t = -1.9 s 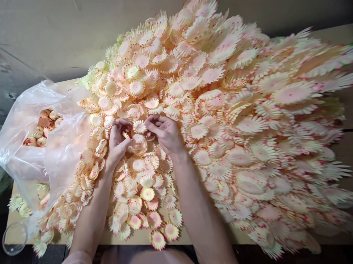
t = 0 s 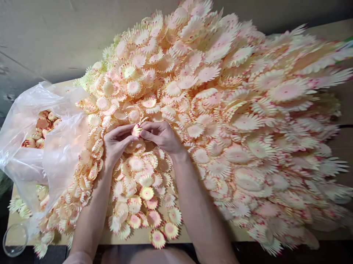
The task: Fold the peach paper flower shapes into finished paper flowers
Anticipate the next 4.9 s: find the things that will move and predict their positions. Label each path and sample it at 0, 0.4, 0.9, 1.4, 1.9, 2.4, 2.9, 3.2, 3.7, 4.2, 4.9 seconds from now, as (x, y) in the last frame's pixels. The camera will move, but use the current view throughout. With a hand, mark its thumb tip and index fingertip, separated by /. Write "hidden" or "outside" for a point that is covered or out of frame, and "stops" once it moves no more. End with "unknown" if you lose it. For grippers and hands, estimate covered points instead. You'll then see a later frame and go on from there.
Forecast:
left hand: (139, 138)/(134, 126) (137, 134)/(135, 129) (136, 131)/(134, 128) (133, 128)/(130, 132) (133, 129)/(131, 132) (134, 129)/(131, 131) (137, 131)/(134, 134) (128, 127)/(128, 131) (127, 128)/(127, 133) (132, 128)/(132, 131) (133, 128)/(132, 132)
right hand: (139, 134)/(137, 136) (141, 132)/(139, 136) (138, 134)/(137, 133) (137, 132)/(139, 132) (138, 129)/(141, 132) (135, 129)/(141, 134) (136, 132)/(143, 136) (136, 131)/(143, 136) (141, 125)/(146, 132) (139, 126)/(144, 131) (142, 124)/(146, 129)

